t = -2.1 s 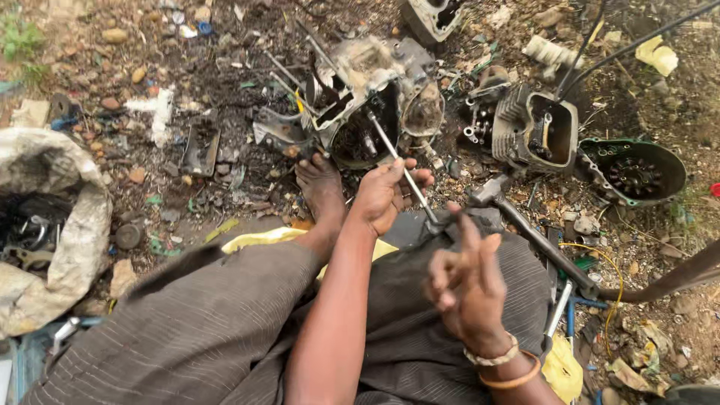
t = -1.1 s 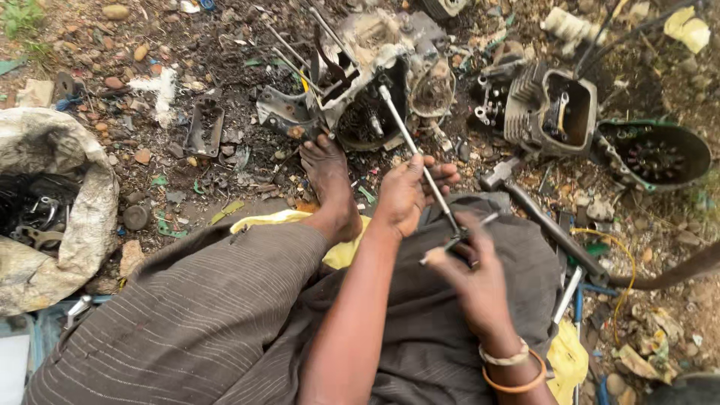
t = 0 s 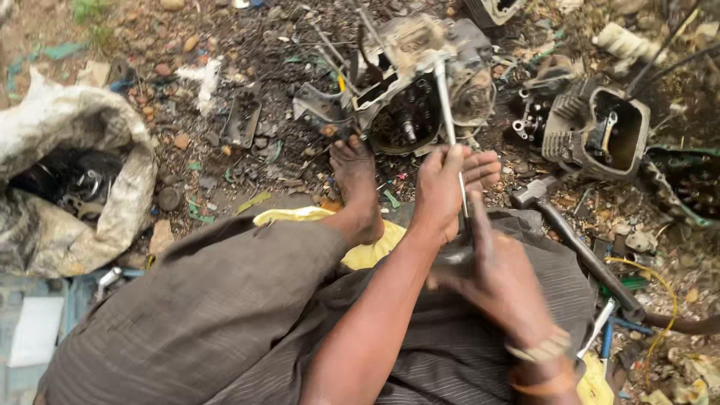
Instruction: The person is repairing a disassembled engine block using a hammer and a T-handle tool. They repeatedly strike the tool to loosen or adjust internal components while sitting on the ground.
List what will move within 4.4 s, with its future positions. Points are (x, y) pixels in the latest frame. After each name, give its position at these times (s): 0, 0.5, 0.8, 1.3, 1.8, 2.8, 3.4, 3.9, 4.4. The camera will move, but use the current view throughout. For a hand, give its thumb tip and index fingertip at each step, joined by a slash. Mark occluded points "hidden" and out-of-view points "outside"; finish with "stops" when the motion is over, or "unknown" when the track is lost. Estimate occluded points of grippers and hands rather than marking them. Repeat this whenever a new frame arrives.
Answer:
T-handle socket wrench: (456, 158) (546, 187) (523, 186) (530, 184) (557, 208) (537, 194) stops
engine crankcase block: (407, 81) (407, 81) (407, 81) (407, 81) (407, 81) (417, 79) (418, 79) (422, 78) (425, 78)
left hand: (455, 149)/(472, 158) (413, 107)/(395, 109) (408, 105)/(396, 107) (346, 142)/(329, 135) (417, 126)/(407, 129) (416, 90)/(422, 112) stops
right hand: (449, 255)/(473, 192) (514, 214)/(497, 211) (505, 206)/(486, 206) (525, 191)/(506, 201) (542, 213)/(528, 218) (527, 203)/(500, 205) stops

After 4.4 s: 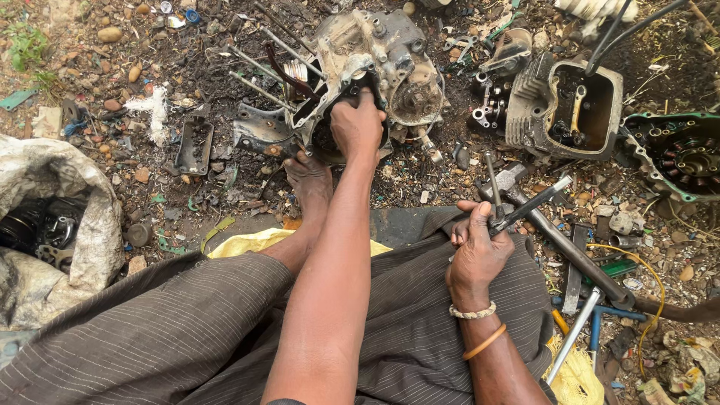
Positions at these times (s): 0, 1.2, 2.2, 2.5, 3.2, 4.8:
T-handle socket wrench: (495, 189) (484, 190) (497, 206) (489, 193) (503, 181) (471, 185)
engine crankcase block: (362, 79) (356, 94) stops
long steel bolt: hidden (361, 151) (372, 191) hidden hidden hidden
left hand: (365, 88)/(372, 107) (369, 188)/(365, 172) (385, 181)/(386, 181) (382, 136)/(384, 140) (325, 106)/(313, 88) (212, 343)/(182, 318)
right hand: (488, 203)/(461, 207) (482, 198)/(460, 206) (501, 208)/(474, 212) (488, 199)/(464, 204) (491, 206)/(466, 209) (457, 241)/(444, 233)

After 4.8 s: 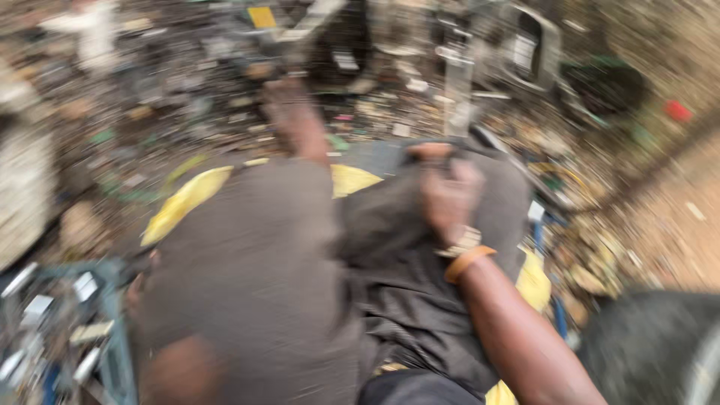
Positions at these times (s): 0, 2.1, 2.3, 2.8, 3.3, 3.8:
T-handle socket wrench: (458, 101) (383, 266) (383, 266) (373, 249) (392, 203) (394, 135)
crumpled yellowish wrapper: hidden (554, 207) (366, 176) (87, 133) (117, 134) (117, 134)
left hand: (198, 279)/(157, 255) (399, 217)/(372, 167) (338, 185)/(344, 171) (93, 113)/(12, 108) (368, 176)/(366, 185) (395, 130)/(401, 135)
right hand: (443, 159)/(429, 154) (518, 236)/(537, 216) (354, 260)/(350, 238) (361, 326)/(373, 287) (416, 209)/(431, 207) (418, 152)/(415, 150)

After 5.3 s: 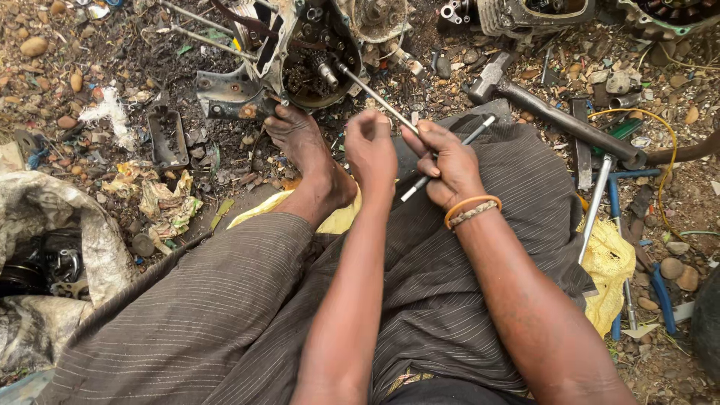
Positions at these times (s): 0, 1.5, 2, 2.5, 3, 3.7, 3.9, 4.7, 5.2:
T-handle socket wrench: (396, 115) (413, 131) (405, 122) (399, 108) (400, 108) (399, 109) (408, 109) (441, 119) (392, 101)
left hand: (385, 114)/(380, 108) (499, 151)/(483, 161) (489, 148)/(461, 165) (505, 114)/(480, 135) (520, 110)/(492, 124) (523, 108)/(501, 132) (522, 104)/(507, 132) (537, 163)/(523, 179) (481, 134)/(458, 149)
right hand: (424, 130)/(419, 125) (456, 165)/(451, 171) (443, 150)/(445, 155) (433, 143)/(430, 133) (435, 139)/(428, 138) (423, 143)/(416, 149) (419, 154)/(413, 159) (478, 156)/(476, 162) (435, 124)/(439, 128)

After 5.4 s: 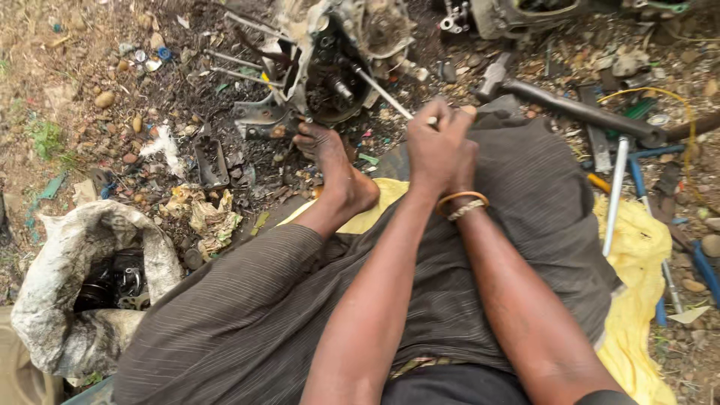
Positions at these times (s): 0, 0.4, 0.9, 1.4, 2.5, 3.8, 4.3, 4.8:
T-handle socket wrench: (399, 107) (404, 106) (409, 109) (412, 113) (403, 101) (420, 104) (450, 104) (481, 84)
left hand: (464, 111)/(445, 133) (502, 108)/(481, 124) (510, 113)/(496, 102) (513, 121)/(498, 112) (411, 94)/(445, 101) (415, 99)/(435, 107) (420, 97)/(437, 102) (366, 63)/(370, 75)
right hand: (429, 125)/(434, 129) (424, 131)/(422, 133) (428, 132)/(423, 138) (431, 137)/(426, 144) (417, 139)/(418, 110) (491, 141)/(464, 145) (502, 128)/(492, 127) (529, 121)/(517, 120)

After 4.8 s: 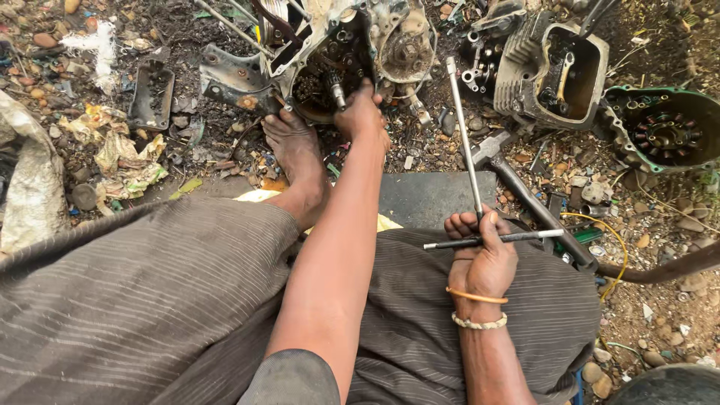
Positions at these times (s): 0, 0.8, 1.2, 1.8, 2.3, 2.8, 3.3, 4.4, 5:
T-handle socket wrench: (467, 152) (478, 134) (455, 125) (324, 298) stops
metal-handled hammer: (529, 200) (529, 200) (529, 200) (529, 200) (523, 181) (557, 152) (455, 91) (439, 58) (428, 72)
engine crankcase block: (335, 47) (335, 47) (335, 47) (335, 47) (335, 47) (334, 25) (330, 29) (327, 37) (326, 38)
left hand: (369, 77)/(369, 91) (307, 111)/(324, 115) (157, 130)/(186, 118) (225, 154)/(225, 140) (218, 22)/(210, 36) (229, 22)/(237, 39) (225, 24)/(232, 35) (224, 24)/(225, 27) (224, 25)/(229, 35)
right hand: (495, 214)/(485, 207) (503, 190)/(489, 194) (480, 186)/(471, 186) (389, 330)/(394, 308) (518, 202)/(531, 185) (535, 168)/(557, 159) (466, 103)/(463, 80) (454, 76)/(469, 48) (436, 88)/(465, 60)

